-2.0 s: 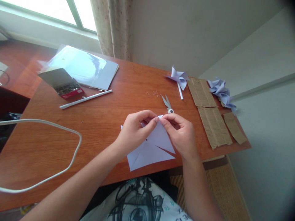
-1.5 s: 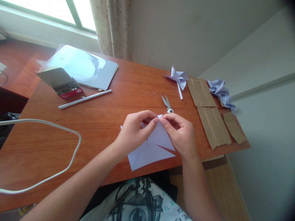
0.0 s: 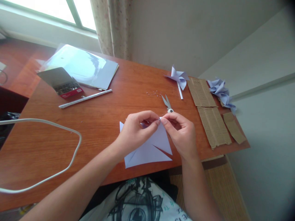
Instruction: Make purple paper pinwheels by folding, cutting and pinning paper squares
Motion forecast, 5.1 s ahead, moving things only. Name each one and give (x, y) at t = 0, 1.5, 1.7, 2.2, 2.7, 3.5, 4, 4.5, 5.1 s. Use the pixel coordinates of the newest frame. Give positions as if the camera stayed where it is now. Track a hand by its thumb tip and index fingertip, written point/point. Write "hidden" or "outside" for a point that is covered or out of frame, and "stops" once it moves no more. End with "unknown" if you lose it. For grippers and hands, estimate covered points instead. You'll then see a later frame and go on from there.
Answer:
purple paper square with diagonal slits: (146, 142) (147, 145) (147, 142) (149, 139) (148, 140) (149, 137) stops
left hand: (160, 122)/(161, 125) (160, 119)/(160, 122) (160, 119)/(160, 121) (157, 120)/(157, 121) stops
right hand: (162, 119)/(161, 121) (165, 120)/(163, 118) (164, 119)/(162, 119) (163, 121)/(160, 123) (161, 123)/(158, 119) (163, 120)/(160, 120) (162, 122)/(158, 119) stops

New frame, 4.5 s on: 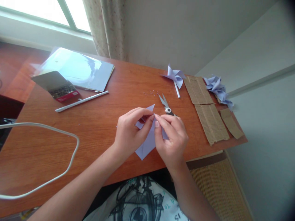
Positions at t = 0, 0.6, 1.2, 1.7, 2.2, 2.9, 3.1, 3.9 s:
purple paper square with diagonal slits: (147, 136) (147, 136) (150, 135) (150, 135) (150, 134) (151, 129) (152, 129) (155, 131)
black and white scissors: (168, 111) (168, 111) (170, 113) (172, 115) (181, 123) (170, 126) (170, 126) (172, 127)
left hand: (152, 118)/(153, 119) (152, 118)/(154, 119) (154, 119)/(155, 121) (154, 119)/(154, 121) (155, 119)/(155, 121) (155, 120)/(160, 121) (155, 120)/(161, 121) (158, 122)/(161, 124)
right hand: (159, 124)/(153, 117) (159, 124)/(153, 117) (172, 122)/(174, 114) (174, 125)/(174, 119) (193, 144)/(175, 124) (173, 135)/(173, 117) (174, 136)/(175, 116) (174, 137)/(177, 116)

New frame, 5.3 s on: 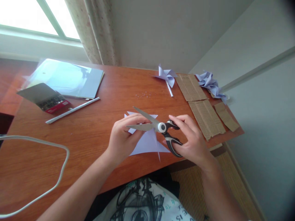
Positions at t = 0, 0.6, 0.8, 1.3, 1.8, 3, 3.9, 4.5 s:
purple paper square with diagonal slits: (146, 135) (144, 136) (143, 136) (142, 136) (143, 138) (143, 141) stops
left hand: (148, 124)/(151, 127) (149, 125)/(152, 123) (147, 124)/(150, 122) (147, 124)/(150, 123) (149, 125)/(150, 123) (150, 126)/(151, 128) (151, 129)/(152, 131) (151, 129)/(153, 132)
right hand: (168, 138)/(168, 116) (167, 137)/(167, 115) (168, 138)/(167, 115) (169, 135)/(168, 116) (168, 137)/(168, 115) (162, 145)/(164, 119) (164, 149)/(164, 122) (164, 151)/(163, 123)

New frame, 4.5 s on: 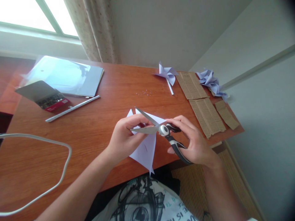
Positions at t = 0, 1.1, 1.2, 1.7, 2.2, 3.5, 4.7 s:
purple paper square with diagonal slits: (144, 139) (143, 139) (143, 142) (140, 133) (138, 133) (139, 139) (146, 134)
black and white scissors: (165, 131) (164, 129) (163, 128) (163, 111) (171, 108) stops
left hand: (153, 128)/(154, 130) (151, 126)/(152, 127) (151, 126)/(152, 126) (145, 118)/(145, 118) (143, 117)/(143, 117) (149, 121)/(148, 123) (134, 110)/(132, 103)
right hand: (165, 149)/(164, 122) (163, 145)/(164, 120) (163, 144)/(165, 118) (164, 120)/(165, 112) (172, 116)/(176, 109) (154, 126)/(151, 127) (166, 117)/(164, 124)

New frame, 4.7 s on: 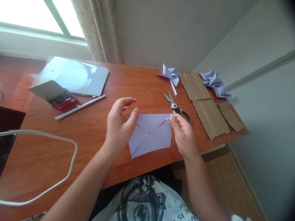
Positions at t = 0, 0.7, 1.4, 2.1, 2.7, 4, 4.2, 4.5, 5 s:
purple paper square with diagonal slits: (150, 133) (152, 125) (148, 130) (149, 134) (146, 139) (145, 138) stops
left hand: (139, 110)/(137, 103) (144, 111)/(139, 103) (148, 116)/(146, 105) (148, 118)/(149, 116) (154, 122)/(156, 123) stops
right hand: (170, 117)/(168, 123) (176, 118)/(175, 124) (174, 116)/(171, 115) (157, 117)/(155, 118) (158, 118)/(156, 118) (159, 122)/(155, 122) (160, 122)/(154, 122) (161, 123)/(154, 122) (159, 121)/(154, 122)

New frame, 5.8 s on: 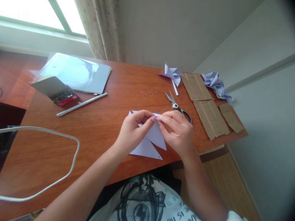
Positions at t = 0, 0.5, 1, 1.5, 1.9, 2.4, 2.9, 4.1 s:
right hand: (160, 121)/(155, 121) (164, 117)/(161, 117) (158, 119)/(157, 120) (158, 119)/(157, 119) (158, 119)/(157, 120) (158, 119)/(157, 120) stops

